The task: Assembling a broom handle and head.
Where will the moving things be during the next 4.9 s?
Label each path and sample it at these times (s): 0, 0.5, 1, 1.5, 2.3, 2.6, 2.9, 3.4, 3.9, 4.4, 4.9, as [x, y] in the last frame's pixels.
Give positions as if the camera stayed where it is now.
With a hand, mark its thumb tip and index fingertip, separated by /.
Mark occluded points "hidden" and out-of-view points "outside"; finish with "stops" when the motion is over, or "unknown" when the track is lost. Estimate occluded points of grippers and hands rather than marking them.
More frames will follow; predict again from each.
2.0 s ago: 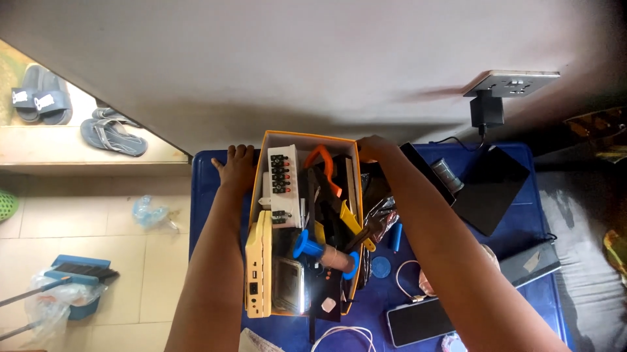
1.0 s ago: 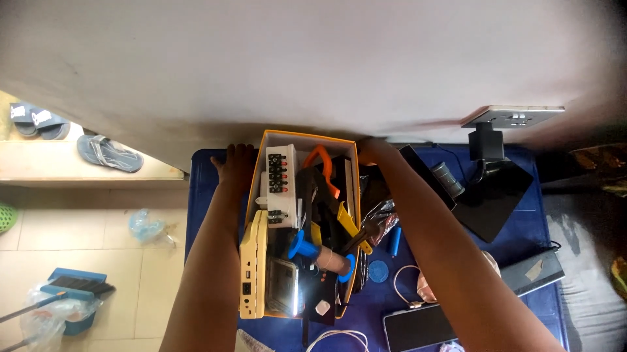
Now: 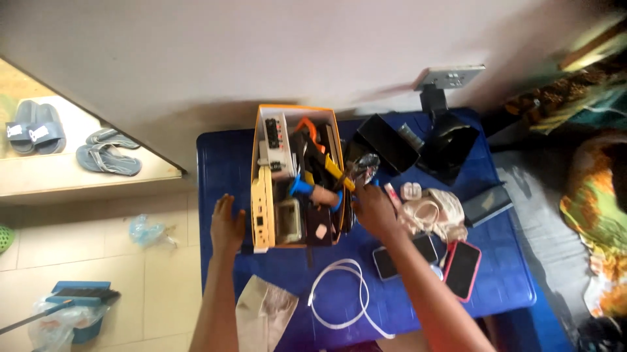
blue plastic table: [358, 230] [358, 230] [358, 230] [356, 243] [365, 255] [365, 246] stops
left hand: [240, 210]/[230, 196] [272, 274]/[263, 259] [310, 316]/[303, 298] [319, 337]/[319, 343] [314, 337]/[310, 336] [315, 338]/[311, 335] outside/[311, 344] outside outside outside outside
right hand: [354, 205]/[354, 193] [360, 292]/[361, 276] [378, 322]/[383, 309] [394, 328]/[397, 330] [401, 320]/[399, 322] [400, 331]/[402, 329] [388, 351]/[407, 341] outside outside outside outside

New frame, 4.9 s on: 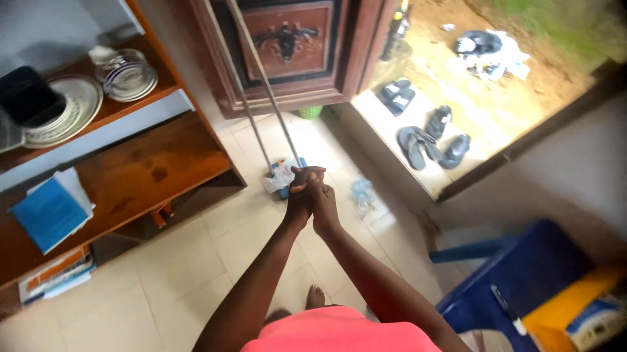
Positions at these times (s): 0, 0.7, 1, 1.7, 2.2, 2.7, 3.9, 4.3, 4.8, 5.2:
broom with metal handle and blue head: [260, 68] [260, 68] [260, 68] [318, 84] [342, 111] [363, 134] outside outside outside outside
left hand: [316, 175]/[323, 170] [304, 124]/[298, 115] [282, 81]/[278, 78] [282, 55]/[279, 43] [300, 73]/[304, 63] [330, 105]/[337, 90] [300, 348]/[311, 342] outside [281, 341]/[289, 346] [283, 335]/[282, 334]
right hand: [315, 175]/[295, 191] [301, 123]/[304, 115] [276, 65]/[277, 60] [281, 9]/[282, 10] [315, 10]/[320, 4] [331, 35]/[337, 30] outside outside outside outside

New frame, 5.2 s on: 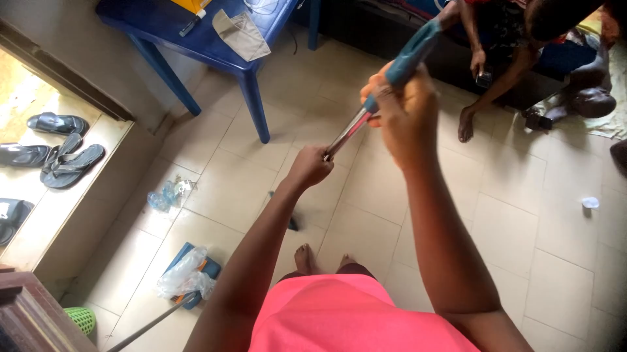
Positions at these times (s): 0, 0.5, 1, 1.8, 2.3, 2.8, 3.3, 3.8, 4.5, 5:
broom with metal handle and blue head: [335, 147] [400, 142] [417, 142] [428, 135] [427, 88] [399, 63] [413, 24] [397, 16] [423, 6] outside
left hand: [328, 161]/[329, 162] [382, 155]/[381, 155] [392, 159]/[393, 156] [390, 151]/[394, 151] [398, 111]/[402, 113] [377, 91]/[376, 93] [389, 64]/[391, 61] [381, 54]/[381, 52] [389, 49]/[392, 47] [422, 14]/[414, 8]
right hand: [377, 75]/[379, 75] [465, 77]/[473, 70] [463, 91]/[474, 85] [534, 67]/[528, 65] [479, 12]/[490, 11] outside outside outside outside outside

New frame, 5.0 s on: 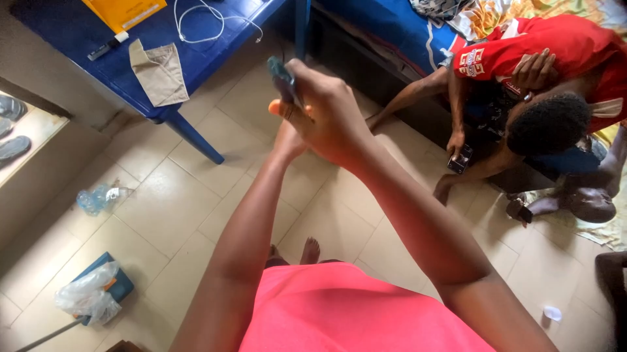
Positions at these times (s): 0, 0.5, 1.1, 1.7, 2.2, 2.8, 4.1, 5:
broom with metal handle and blue head: [291, 108] [293, 127] [298, 110] [277, 70] [248, 65] [259, 25] outside outside
left hand: [326, 121]/[323, 110] [289, 141]/[292, 141] [292, 128]/[296, 128] [303, 90]/[301, 92] [257, 93]/[261, 91] [272, 61]/[277, 55] [305, 21]/[303, 22] [290, 30]/[291, 33]
right hand: [276, 109]/[290, 90] [308, 55]/[316, 51] [319, 36]/[328, 23] [257, 63]/[259, 42] outside outside outside outside

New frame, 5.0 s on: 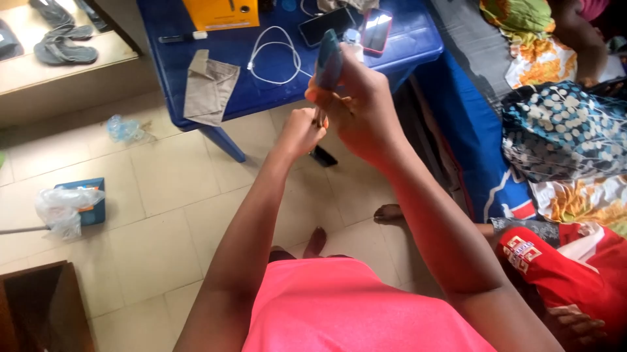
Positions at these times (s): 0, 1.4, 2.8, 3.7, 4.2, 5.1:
broom with metal handle and blue head: [320, 115] [196, 200] [41, 334] [133, 309] outside outside
left hand: [321, 126]/[322, 128] [229, 189]/[234, 193] [128, 284]/[121, 283] [154, 260]/[167, 258] [187, 300]/[199, 303] [171, 334]/[172, 323]
right hand: [313, 93]/[317, 81] [110, 185]/[123, 168] outside outside outside outside

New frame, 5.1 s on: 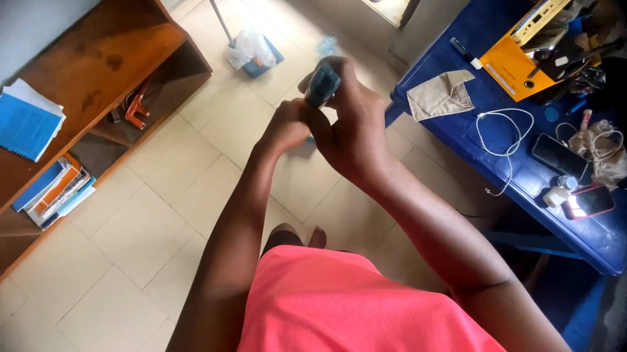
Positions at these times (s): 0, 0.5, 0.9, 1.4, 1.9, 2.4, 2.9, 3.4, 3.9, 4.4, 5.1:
broom with metal handle and blue head: [313, 106] [257, 121] [220, 133] [228, 120] [235, 122] [265, 150] [302, 134] [329, 122] [358, 135] [342, 129] [322, 105]
left hand: [309, 122]/[312, 120] [269, 128]/[270, 135] [231, 147]/[234, 155] [249, 126]/[251, 132] [262, 122]/[265, 127] [282, 169]/[284, 167] [310, 145]/[312, 144] [330, 122]/[327, 123] [347, 138]/[347, 142] [333, 138]/[333, 137] [326, 115]/[327, 122]
right hand: [301, 103]/[321, 71] [256, 63]/[267, 26] [215, 68]/[228, 38] [183, 102]/[189, 72] [197, 110]/[187, 77] [261, 88]/[271, 55] [303, 98]/[325, 76] [332, 124]/[346, 100] [395, 103]/[439, 59] [349, 139]/[366, 113] [326, 78]/[342, 52]

